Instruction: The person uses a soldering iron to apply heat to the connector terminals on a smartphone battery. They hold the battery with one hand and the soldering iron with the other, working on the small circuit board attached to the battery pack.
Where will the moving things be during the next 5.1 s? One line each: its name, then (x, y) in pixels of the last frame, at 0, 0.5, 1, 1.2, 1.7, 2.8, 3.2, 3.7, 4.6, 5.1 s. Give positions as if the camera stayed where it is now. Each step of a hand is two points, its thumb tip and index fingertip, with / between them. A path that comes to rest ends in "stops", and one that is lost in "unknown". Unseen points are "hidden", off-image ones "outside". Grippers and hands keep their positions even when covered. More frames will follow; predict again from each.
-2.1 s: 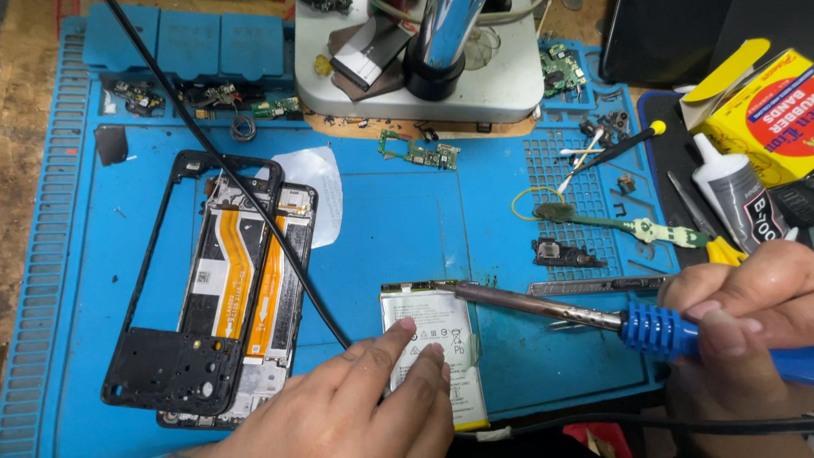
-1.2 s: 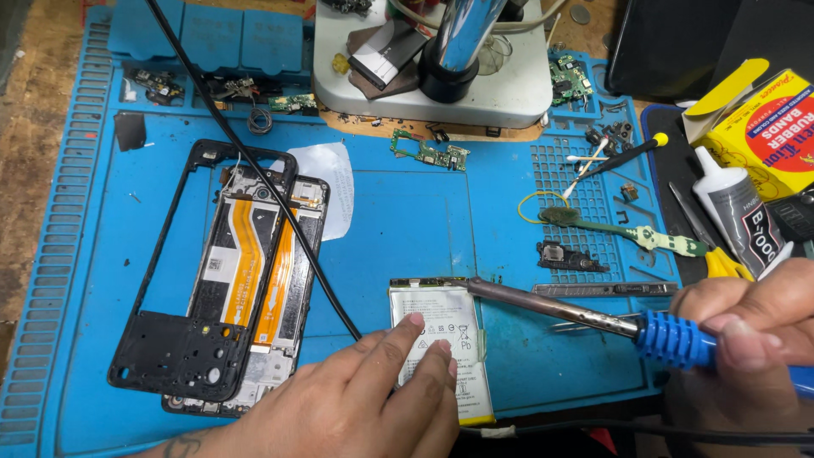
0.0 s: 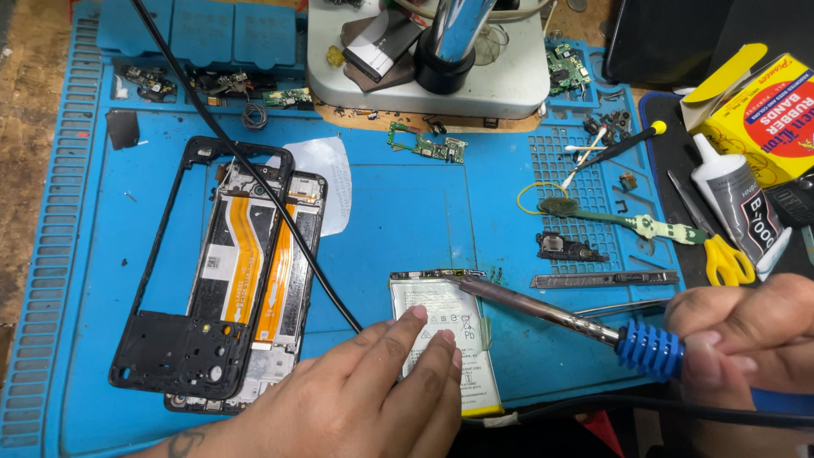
blue-handled soldering iron: (645, 349) (643, 351) (741, 349) (689, 317) (676, 305) (662, 331) (650, 351) (645, 360) stops
right hand: (697, 335)/(719, 348) (708, 354)/(726, 365) (772, 317)/(767, 337) (769, 308)/(758, 330) (756, 288)/(755, 290) (715, 295)/(725, 331) (702, 323)/(717, 371) (691, 342)/(720, 403) (704, 345)/(729, 376) (712, 336)/(733, 350)

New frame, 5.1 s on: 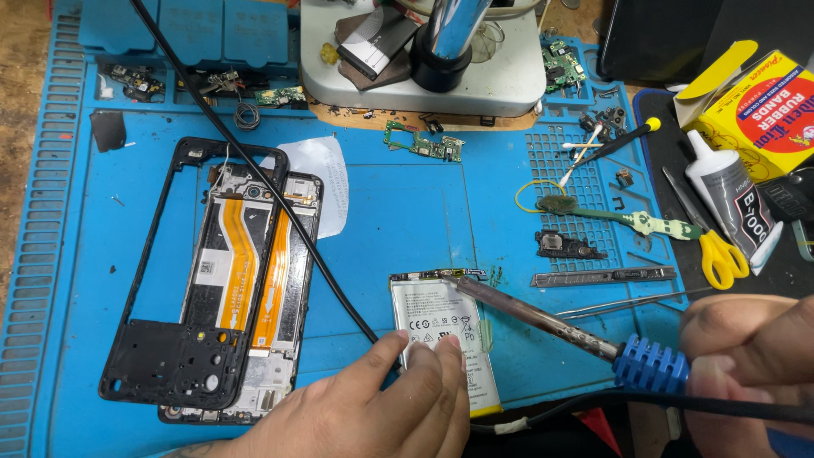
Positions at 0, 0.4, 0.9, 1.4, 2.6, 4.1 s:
blue-handled soldering iron: (646, 366) (656, 314) (660, 314) (654, 316) (657, 319) (652, 329)
right hand: (710, 337)/(731, 351) (719, 298)/(732, 318) (729, 299)/(753, 335) (724, 305)/(744, 331) (729, 302)/(742, 336) (717, 309)/(726, 333)

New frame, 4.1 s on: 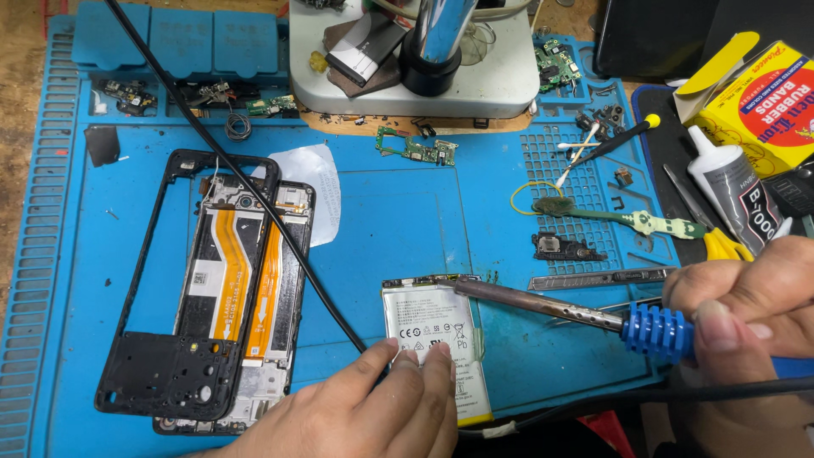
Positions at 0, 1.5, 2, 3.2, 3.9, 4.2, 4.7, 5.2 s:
blue-handled soldering iron: (651, 331) (651, 359) (647, 366) (644, 375) (643, 382) (650, 369) (666, 357) (660, 343)
left hand: (410, 409)/(434, 376) (425, 399)/(440, 363) (420, 400)/(440, 365) (434, 395)/(438, 354) (431, 394)/(438, 355) (434, 393)/(441, 355) (429, 399)/(443, 366) (428, 398)/(442, 365)
right hand: (716, 311)/(728, 334) (713, 336)/(723, 376) (693, 383)/(715, 398) (707, 404)/(708, 406) (722, 372)/(714, 394) (731, 362)/(722, 394) (736, 387)/(750, 382) (716, 339)/(719, 374)

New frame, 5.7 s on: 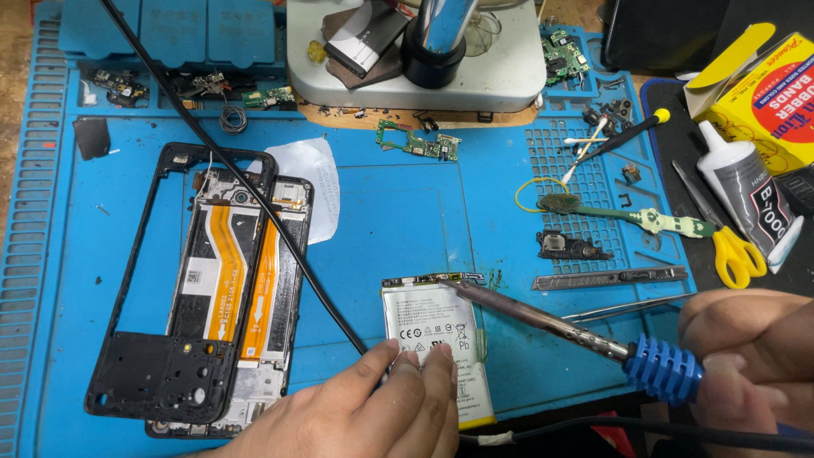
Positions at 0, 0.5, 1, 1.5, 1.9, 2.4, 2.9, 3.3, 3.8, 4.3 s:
left hand: (429, 397)/(441, 358) (425, 399)/(438, 355) (428, 400)/(437, 355) (424, 401)/(437, 357) (412, 396)/(435, 367) (420, 397)/(437, 369) (428, 396)/(440, 361) (433, 398)/(438, 356) (418, 398)/(434, 371) (416, 400)/(432, 375)
right hand: (720, 382)/(740, 400) (724, 411)/(719, 408) (729, 417)/(706, 410) (725, 411)/(705, 408) (717, 390)/(702, 396) (707, 369)/(704, 384) (703, 361)/(714, 387) (702, 386)/(718, 389) (708, 391)/(727, 381) (695, 386)/(720, 381)

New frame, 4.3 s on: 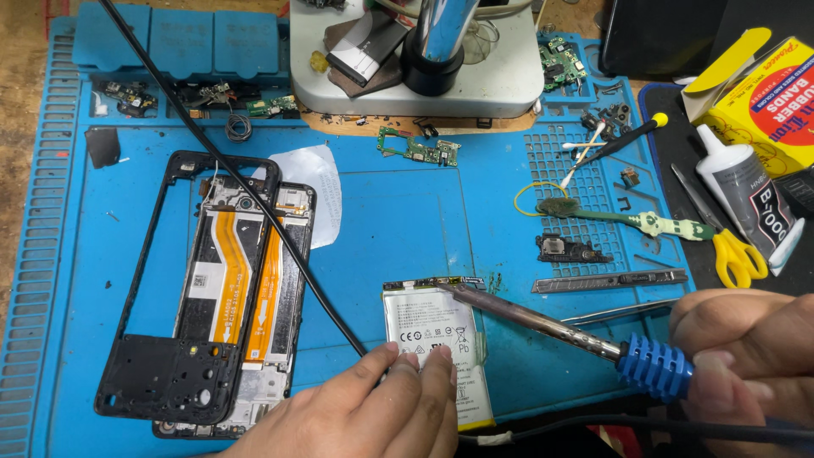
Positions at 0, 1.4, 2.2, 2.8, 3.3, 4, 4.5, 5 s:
blue-handled soldering iron: (649, 365) (648, 375) (670, 361) (657, 357) (654, 332) (655, 289) (657, 295) (653, 307)
left hand: (419, 404)/(436, 380) (434, 403)/(441, 358) (425, 401)/(437, 370) (420, 403)/(434, 381) (415, 404)/(433, 375) (417, 406)/(428, 383) stops
right hand: (700, 392)/(724, 387) (707, 387)/(741, 386) (741, 358)/(743, 388) (711, 372)/(736, 390) (711, 301)/(729, 314) (700, 245)/(738, 255) (706, 260)/(748, 280) (703, 271)/(730, 279)

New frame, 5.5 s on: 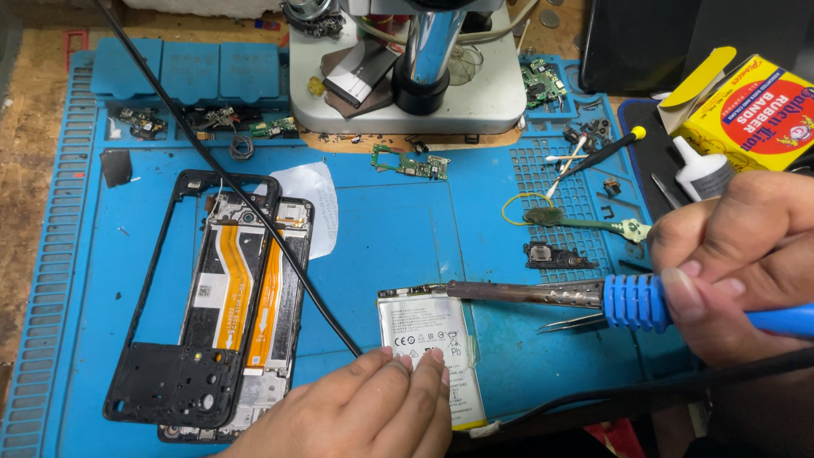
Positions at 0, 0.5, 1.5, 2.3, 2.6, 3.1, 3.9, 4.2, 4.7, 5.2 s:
blue-handled soldering iron: (631, 300) (626, 312) (671, 342) (640, 311) (637, 313) (634, 308) (635, 319) (638, 324) (637, 327) (636, 335)
right hand: (677, 265)/(695, 292) (666, 282)/(704, 306) (728, 326)/(749, 342) (706, 292)/(720, 328) (700, 288)/(715, 331) (691, 283)/(720, 299) (687, 297)/(705, 320) (693, 304)/(711, 314) (699, 313)/(711, 307) (701, 327)/(713, 314)

